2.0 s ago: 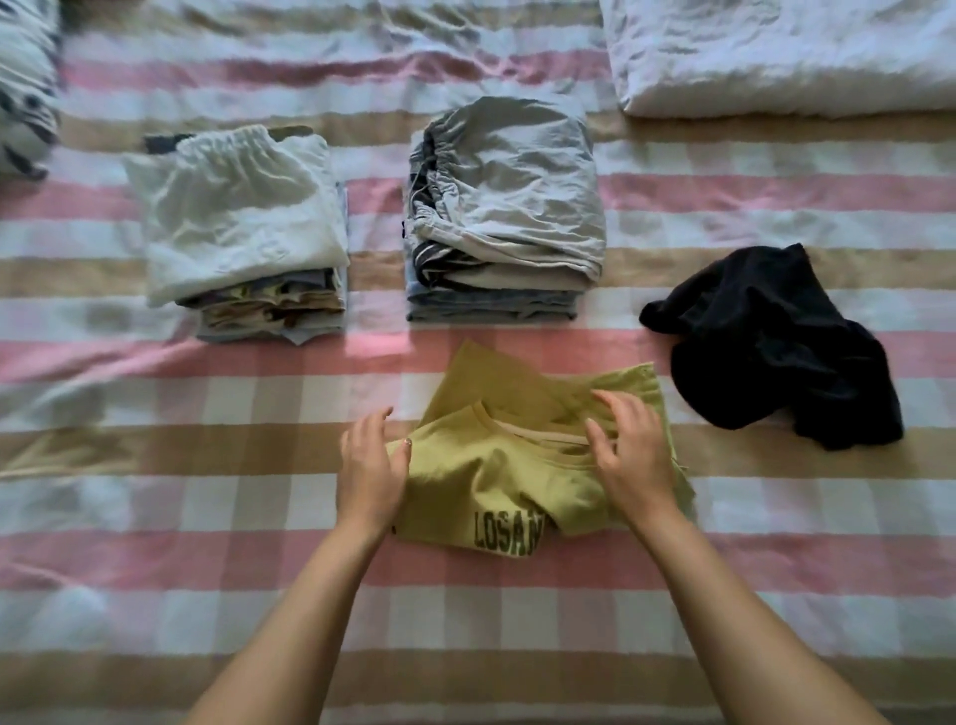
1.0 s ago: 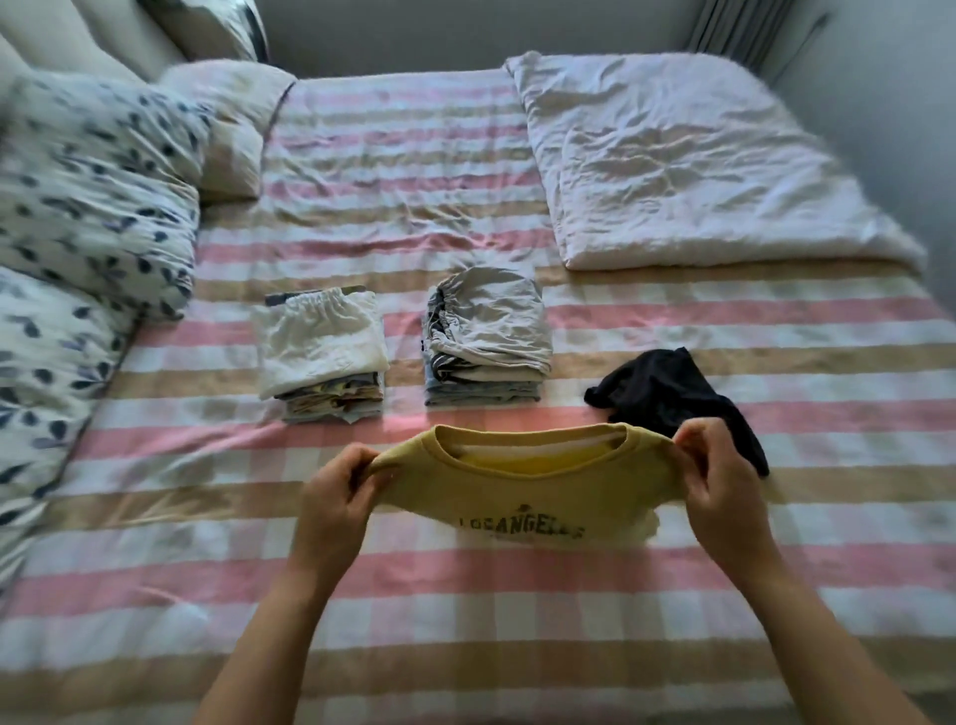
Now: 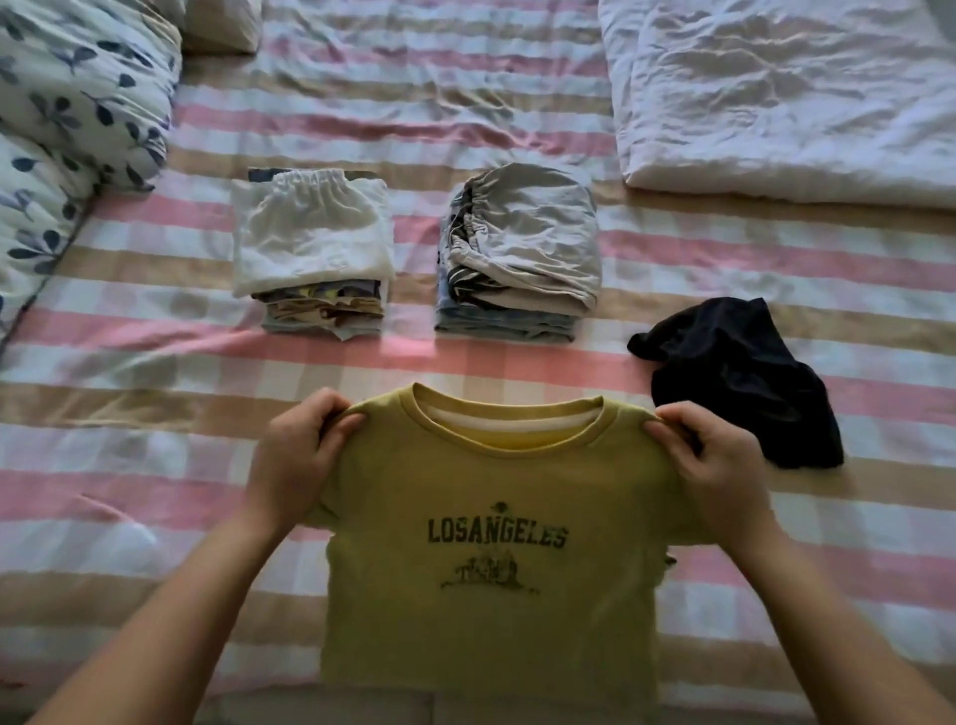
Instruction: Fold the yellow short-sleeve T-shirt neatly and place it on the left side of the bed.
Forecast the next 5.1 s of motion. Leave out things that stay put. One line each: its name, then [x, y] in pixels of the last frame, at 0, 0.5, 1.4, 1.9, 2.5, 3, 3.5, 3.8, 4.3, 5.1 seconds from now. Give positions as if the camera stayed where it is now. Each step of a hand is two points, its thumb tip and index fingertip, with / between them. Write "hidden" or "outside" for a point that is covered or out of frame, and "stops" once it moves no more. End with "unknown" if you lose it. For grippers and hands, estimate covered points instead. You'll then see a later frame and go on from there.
yellow T-shirt: [496, 553] [497, 479] [493, 585] [490, 586] [492, 576] [487, 457] [489, 447] [489, 447] [516, 453] [475, 444]
left hand: [356, 415]/[350, 421] [418, 335]/[407, 339] [361, 529]/[343, 530] [369, 661]/[345, 648] [371, 477]/[363, 490] [365, 376]/[360, 384] [498, 463]/[491, 416] [556, 499]/[556, 453] [619, 459]/[598, 435] [504, 391]/[511, 383]
right hand: [645, 423]/[643, 426] [584, 339]/[589, 341] [651, 555]/[654, 544] [636, 703]/[618, 666] [631, 503]/[638, 520] [615, 391]/[616, 402] [548, 458]/[579, 429] [590, 469]/[610, 468] [623, 514]/[646, 518] [487, 498]/[495, 483]

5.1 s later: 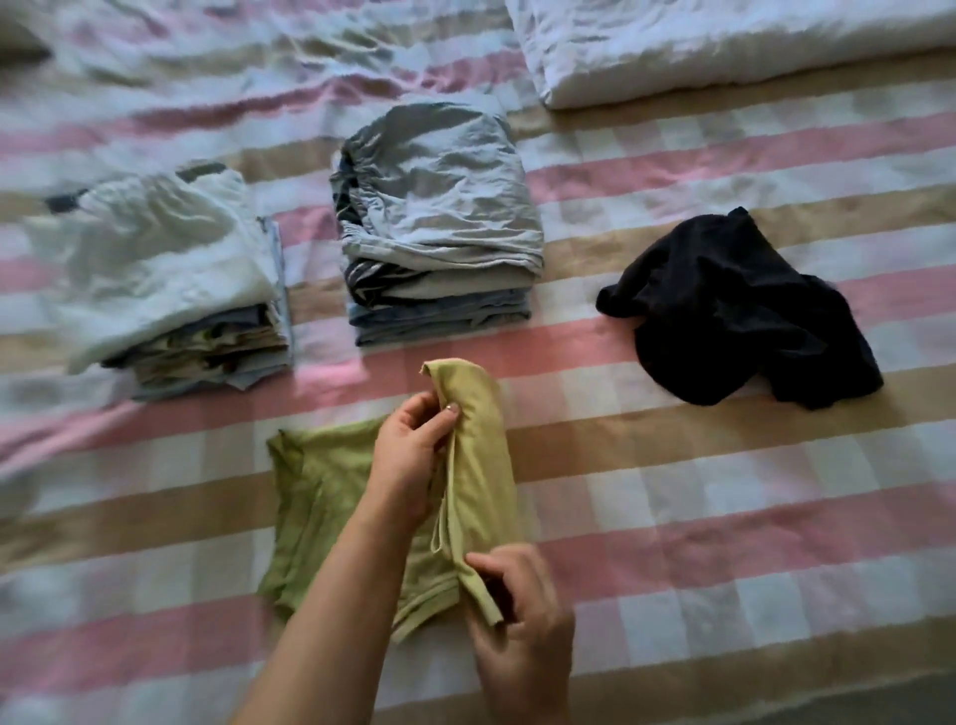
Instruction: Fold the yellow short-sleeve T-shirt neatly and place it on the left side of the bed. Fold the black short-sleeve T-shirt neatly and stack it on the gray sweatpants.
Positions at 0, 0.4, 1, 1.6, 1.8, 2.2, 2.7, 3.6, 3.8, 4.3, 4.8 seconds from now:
yellow T-shirt: [426, 508] [359, 525] [367, 523] [127, 284] [151, 237] [166, 243] stops
black printed T-shirt: [739, 311] [739, 311] [739, 311] [739, 311] [739, 311] [739, 311] [739, 311] [702, 323] [695, 323] [570, 558] [521, 580]
left hand: [457, 412]/[462, 400] [285, 469]/[287, 453] [304, 531]/[302, 529] outside [11, 223]/[32, 227] [130, 370]/[119, 371] [377, 403]/[375, 399] [686, 357]/[676, 361] [658, 339]/[669, 344] [383, 571]/[397, 587] [432, 561]/[405, 514]
right hand: [461, 573]/[465, 555] [275, 618]/[275, 614] [415, 506]/[430, 494] [161, 240]/[156, 218] [164, 184]/[180, 174] [280, 316]/[283, 321] [456, 385]/[453, 384] [829, 357]/[802, 334] [856, 339]/[823, 313] [655, 473]/[636, 471] [623, 559]/[661, 502]

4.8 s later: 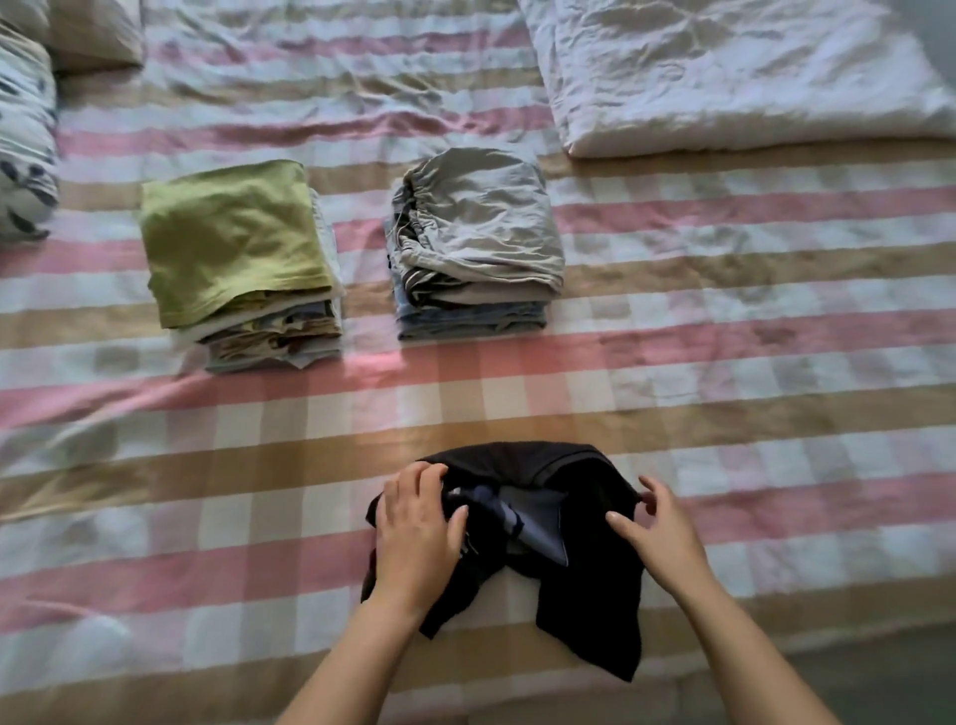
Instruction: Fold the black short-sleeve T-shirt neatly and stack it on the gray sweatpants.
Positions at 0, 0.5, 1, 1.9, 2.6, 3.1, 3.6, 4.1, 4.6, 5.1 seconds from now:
black printed T-shirt: [523, 538] [509, 543] [505, 499] [531, 607] [492, 519] [492, 509] [467, 501] [449, 488] [476, 490] [454, 502]
left hand: [460, 508]/[440, 470] [485, 462]/[494, 438] [416, 443]/[433, 440] outside [368, 364]/[365, 372] [466, 375]/[462, 361] [604, 381]/[607, 373] [617, 390]/[615, 377] [585, 358]/[607, 375] [533, 395]/[530, 384]
right hand: [608, 517]/[639, 477] [611, 506]/[613, 510] [710, 453]/[703, 465] outside [559, 341]/[564, 343] [583, 362]/[591, 367] [654, 406]/[674, 417] [663, 410]/[681, 416] [602, 432]/[605, 408] [565, 496]/[562, 468]

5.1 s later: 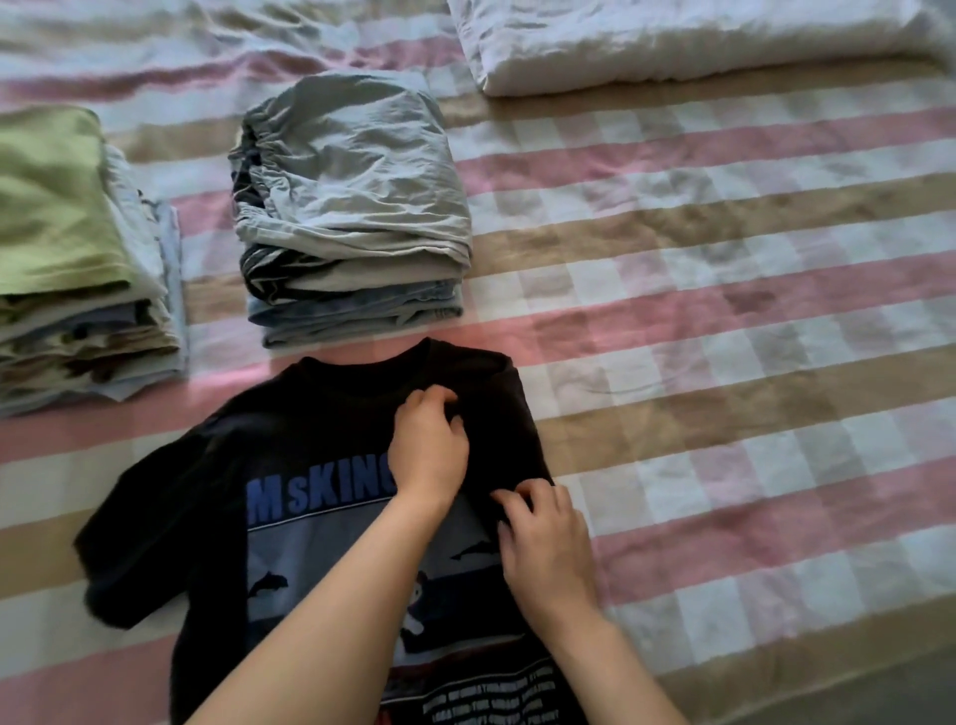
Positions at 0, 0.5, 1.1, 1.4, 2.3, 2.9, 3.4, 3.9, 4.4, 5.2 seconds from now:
black printed T-shirt: [366, 553] [360, 540] [366, 550] [369, 550] [366, 554] [363, 552] [339, 543] [321, 540] [366, 538] [368, 578]
left hand: [452, 408]/[449, 391] [498, 369]/[491, 359] [461, 402]/[454, 373] [446, 420]/[459, 387] [502, 449]/[499, 393] [105, 529]/[82, 512] [102, 464]/[80, 480] [111, 513]/[52, 475] [238, 534]/[250, 501] [175, 611]/[162, 562]
right hand: [501, 541]/[495, 504] [521, 539]/[517, 497] [524, 552]/[503, 507] [524, 521]/[507, 491] [502, 579]/[520, 512] [216, 478]/[199, 467] [211, 402]/[229, 389] [153, 474]/[152, 453] [262, 422]/[259, 410] [230, 554]/[226, 520]

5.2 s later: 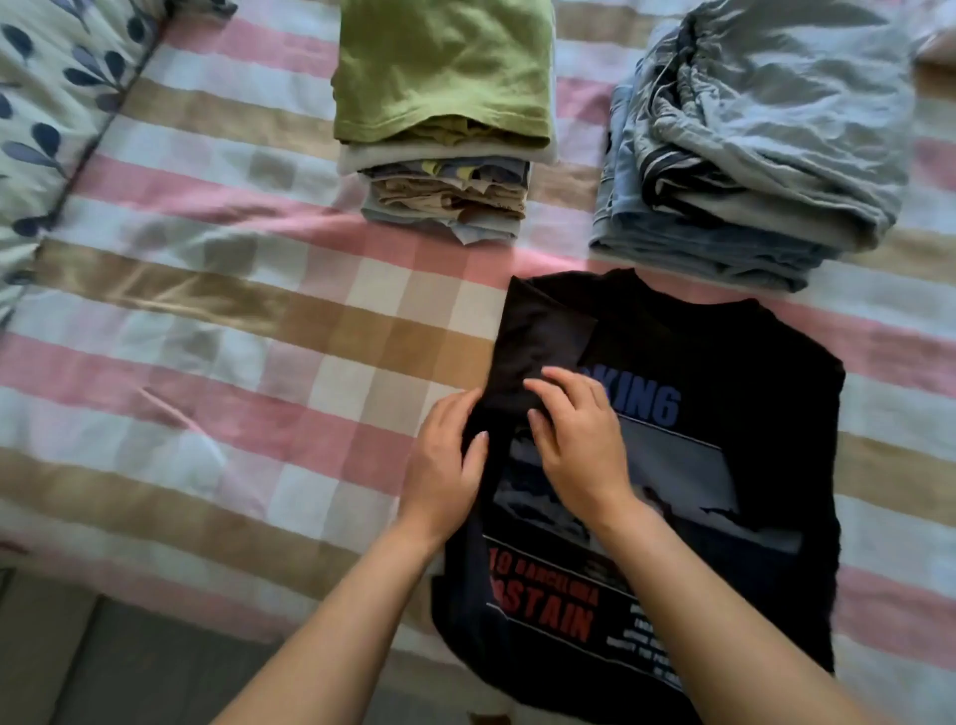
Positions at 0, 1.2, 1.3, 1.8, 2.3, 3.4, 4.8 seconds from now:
black printed T-shirt: [650, 486] [632, 503] [637, 508] [629, 503] [644, 506] [639, 469] [651, 579]
left hand: [478, 428]/[477, 387] [426, 599]/[410, 586] [435, 582]/[420, 573] [427, 614]/[423, 626] [483, 540]/[483, 530] [536, 314]/[538, 300] [479, 566]/[480, 563]
right hand: [533, 407]/[532, 378] [554, 630]/[551, 583] [644, 630]/[665, 587] outside [824, 645]/[826, 628] [806, 385]/[808, 359] [824, 657]/[806, 662]

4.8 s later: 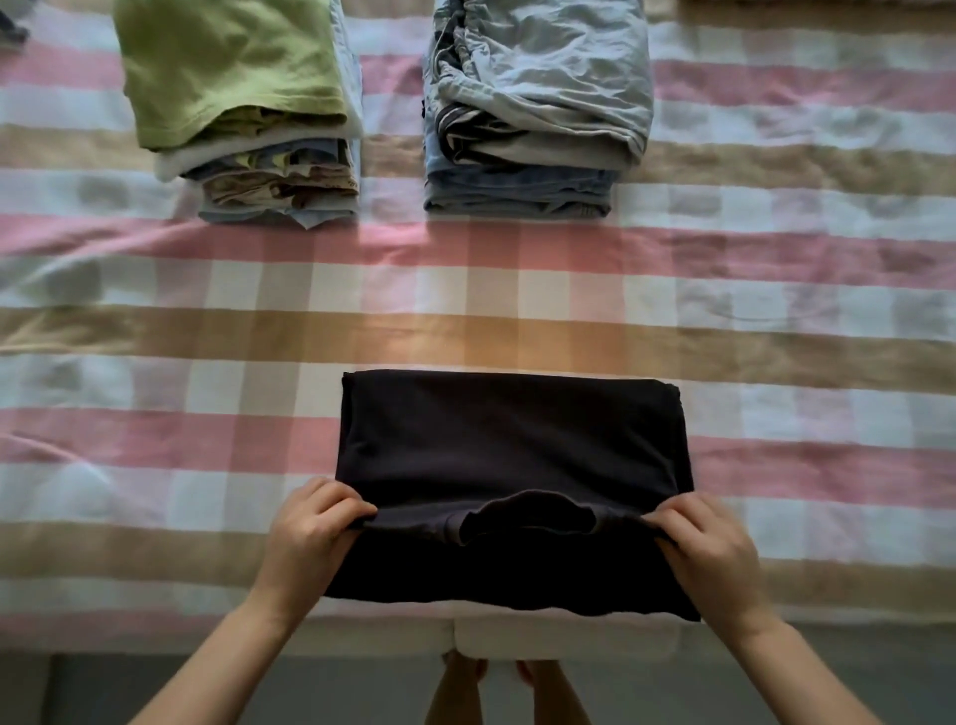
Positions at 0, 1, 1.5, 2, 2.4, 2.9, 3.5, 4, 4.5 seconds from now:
black printed T-shirt: [512, 486] [513, 503] [511, 499] [513, 457] [516, 364] [516, 364] [539, 365] [537, 364] [428, 368]
left hand: [363, 514]/[365, 512] [352, 526]/[346, 531] [356, 389]/[354, 394] [345, 354]/[343, 360] [393, 277]/[365, 241] [591, 362]/[587, 310] [681, 323]/[661, 297] [579, 286]/[590, 264] [365, 314]/[369, 293]
right hand: [656, 510]/[650, 520] [651, 550]/[661, 546] [675, 398]/[672, 415] [674, 358]/[681, 366] [656, 276]/[688, 256] [640, 364]/[667, 351] [657, 432]/[683, 436] [578, 423]/[586, 417] [359, 468]/[353, 447]

